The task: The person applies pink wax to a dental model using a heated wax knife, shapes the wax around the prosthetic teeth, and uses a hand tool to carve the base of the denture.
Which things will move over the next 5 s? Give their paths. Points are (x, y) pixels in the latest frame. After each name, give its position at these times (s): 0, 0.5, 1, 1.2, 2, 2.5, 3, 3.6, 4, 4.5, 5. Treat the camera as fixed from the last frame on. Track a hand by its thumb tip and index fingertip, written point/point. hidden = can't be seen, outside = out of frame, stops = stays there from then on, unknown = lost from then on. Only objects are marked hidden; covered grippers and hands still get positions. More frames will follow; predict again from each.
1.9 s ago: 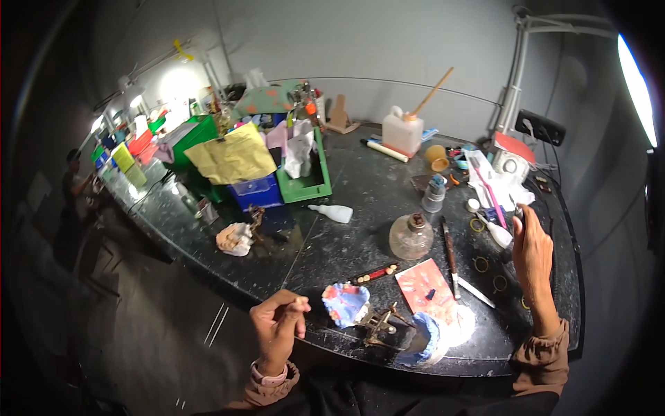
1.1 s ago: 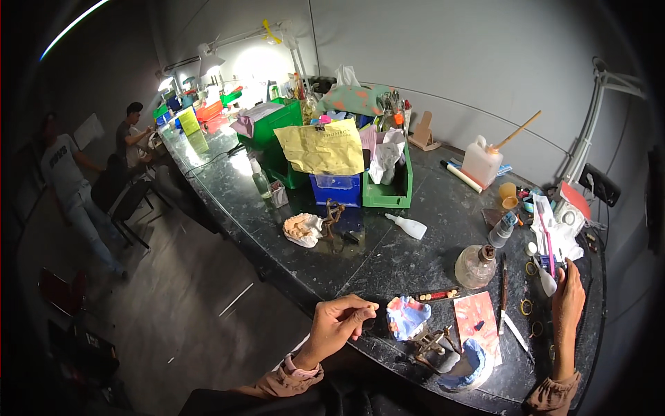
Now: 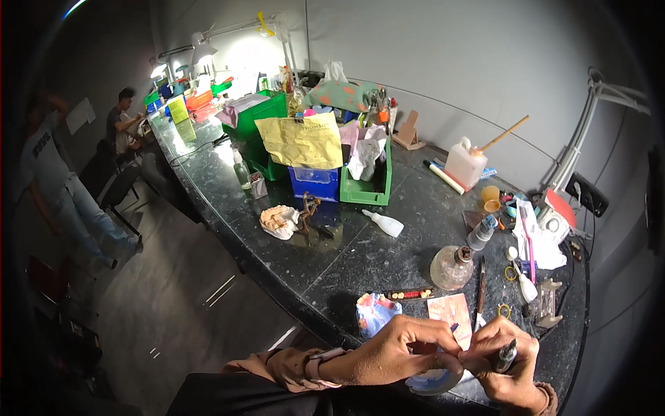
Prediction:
rotary dental handpiece: (506, 355) (490, 359) (476, 357) (476, 353) (478, 353) (478, 353) (477, 354) (516, 349) (520, 337) (520, 342) (510, 361)
small prosthetic tooth: hidden hidden (451, 356) (458, 352) (463, 349) (461, 352) (461, 352) (474, 336) (474, 334) (474, 331) (466, 347)
left hand: (451, 371)/(456, 360) (448, 365)/(451, 349) (449, 358)/(453, 344) (454, 350)/(458, 337) (460, 344)/(458, 339) (453, 349)/(459, 339) (454, 349)/(460, 341) (456, 344)/(462, 332) (462, 349)/(464, 335) (465, 347)/(467, 333) (466, 362)/(475, 348)
right hand: (462, 364)/(467, 357) (471, 369)/(464, 349) (444, 381)/(474, 354) (444, 374)/(470, 355) (448, 372)/(470, 351) (447, 372)/(476, 353) (446, 374)/(470, 349) (463, 352)/(481, 332) (481, 332)/(489, 337) (491, 326)/(495, 338) (469, 350)/(479, 346)

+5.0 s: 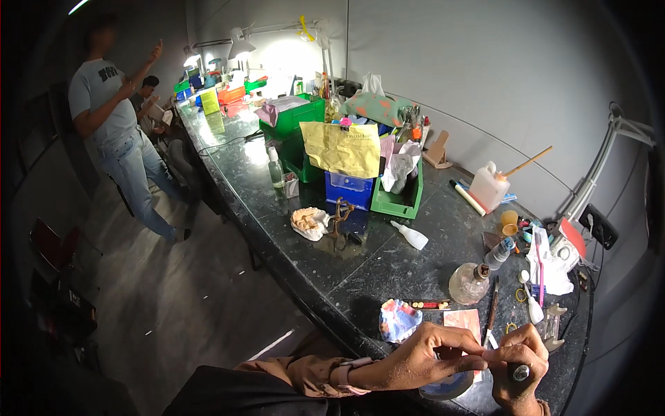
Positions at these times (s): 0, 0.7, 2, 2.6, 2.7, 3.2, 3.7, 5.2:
rotary dental handpiece: (519, 371) (494, 375) (483, 377) (484, 374) (483, 375) (482, 377) (481, 377) (504, 384)
small prosthetic tooth: (481, 355) (468, 375) (461, 376) (461, 375) (461, 375) (459, 377) (459, 376) (460, 368)
left hand: (480, 369)/(489, 357) (463, 375)/(470, 360) (458, 372)/(462, 363) (457, 368)/(462, 364) (458, 368)/(463, 366) (457, 369)/(460, 366) (458, 374)/(458, 369) (457, 366)/(459, 358)
right hand: (483, 358)/(492, 357) (456, 398)/(493, 376) (450, 396)/(488, 376) (448, 394)/(489, 372) (448, 394)/(488, 373) (446, 395)/(491, 376) (445, 395)/(491, 373) (458, 392)/(485, 355)

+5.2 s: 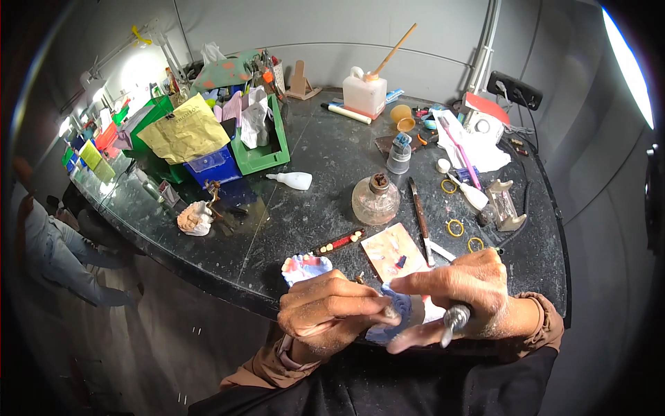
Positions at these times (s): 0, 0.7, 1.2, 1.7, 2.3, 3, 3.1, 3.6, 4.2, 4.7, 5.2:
rotary dental handpiece: (456, 316) (457, 309) (462, 313) (425, 314) (422, 315) (437, 306) (456, 312) (460, 318) (538, 198) (501, 162) (515, 220)
small prosthetic tooth: (389, 314) hidden hidden (387, 336) (384, 332) (381, 328) (386, 322) (362, 316) (332, 307) (255, 310) hidden
left hand: (385, 312)/(378, 304) (390, 312)/(379, 300) (391, 319)/(379, 306) (385, 330)/(378, 324) (382, 326)/(378, 323) (386, 326)/(375, 316) (389, 324)/(377, 311) (397, 324)/(381, 309) (350, 313)/(324, 301) (270, 316)/(247, 303) (238, 270)/(238, 269)
right hand: (401, 342)/(409, 292) (410, 338)/(416, 300) (417, 339)/(420, 318) (395, 349)/(439, 300) (392, 350)/(437, 305) (398, 345)/(426, 298) (406, 332)/(399, 291) (414, 320)/(402, 306) (507, 185)/(509, 176) (501, 159)/(503, 161) (454, 248)/(444, 235)

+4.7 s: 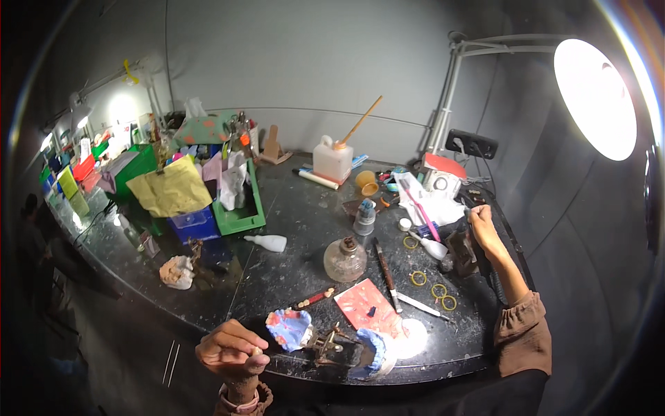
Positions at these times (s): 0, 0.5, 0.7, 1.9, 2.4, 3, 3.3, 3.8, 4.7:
rotary dental handpiece: (471, 216) (487, 258) stops
small prosthetic tooth: (257, 352) hidden hidden (315, 396) (311, 398) (421, 395) (415, 400) (346, 379) (338, 379)
articulator with blue dental models: (293, 331) (293, 331) (293, 331) (293, 331) (293, 331) (300, 341) (318, 378) (334, 390) (328, 387)
left hand: (271, 357)/(248, 346) (236, 317)/(235, 317) (300, 340)/(292, 327) (313, 403)/(316, 395) (308, 402)/(304, 394) (320, 350)/(293, 320) (342, 385)/(311, 360) (365, 396)/(335, 374) (359, 394)/(334, 371)
right hand: (470, 214)/(473, 215) (427, 296)/(417, 286) (415, 355)/(401, 343) (324, 408)/(316, 400) (327, 409)/(319, 401) (407, 404)/(425, 397) (406, 412)/(418, 402) (362, 393)/(363, 382) (353, 393)/(352, 378)

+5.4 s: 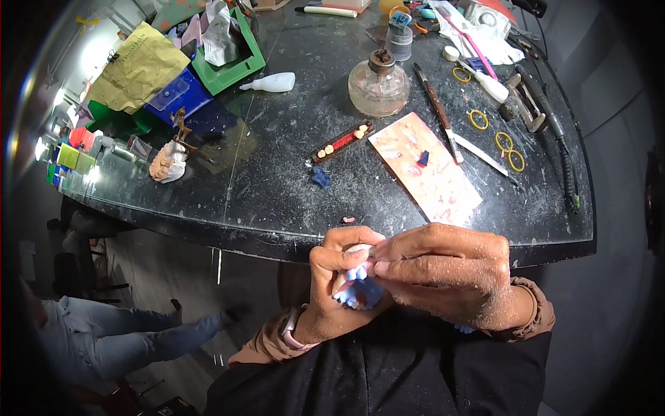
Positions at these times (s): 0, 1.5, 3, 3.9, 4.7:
small prosthetic tooth: (371, 270) (369, 259) (367, 251) (364, 250) (373, 272)
left hand: (402, 286)/(365, 255) (404, 289)/(361, 247) (401, 278)/(359, 239) (397, 282)/(355, 243) (400, 295)/(359, 260)
right hand: (393, 287)/(387, 267) (395, 276)/(383, 260) (390, 265)/(382, 243) (390, 266)/(379, 246) (386, 292)/(387, 262)

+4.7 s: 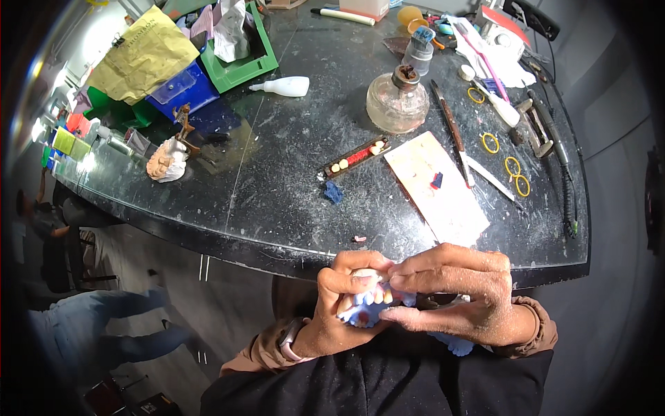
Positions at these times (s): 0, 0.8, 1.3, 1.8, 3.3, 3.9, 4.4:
rotary dental handpiece: (554, 131) (554, 131) (554, 131) (554, 131) (554, 131) (531, 108) (602, 163)
small prosthetic tooth: (387, 294) (379, 301) (378, 298) (467, 274) hidden hidden (392, 353)
articulator with blue dental models: (368, 306) (363, 300) (360, 301) (353, 290) (323, 266) stops
left hand: (406, 314)/(372, 282) (398, 306)/(368, 284) (405, 314)/(367, 282) (387, 292)/(346, 258) (372, 324)/(337, 266) (337, 339)/(249, 241) (402, 350)/(284, 260)
right hand: (398, 313)/(402, 285) (407, 305)/(399, 291) (397, 306)/(392, 288) (451, 282)/(471, 256) (455, 313)/(455, 308) (535, 109)/(540, 96) (561, 171)/(564, 152)

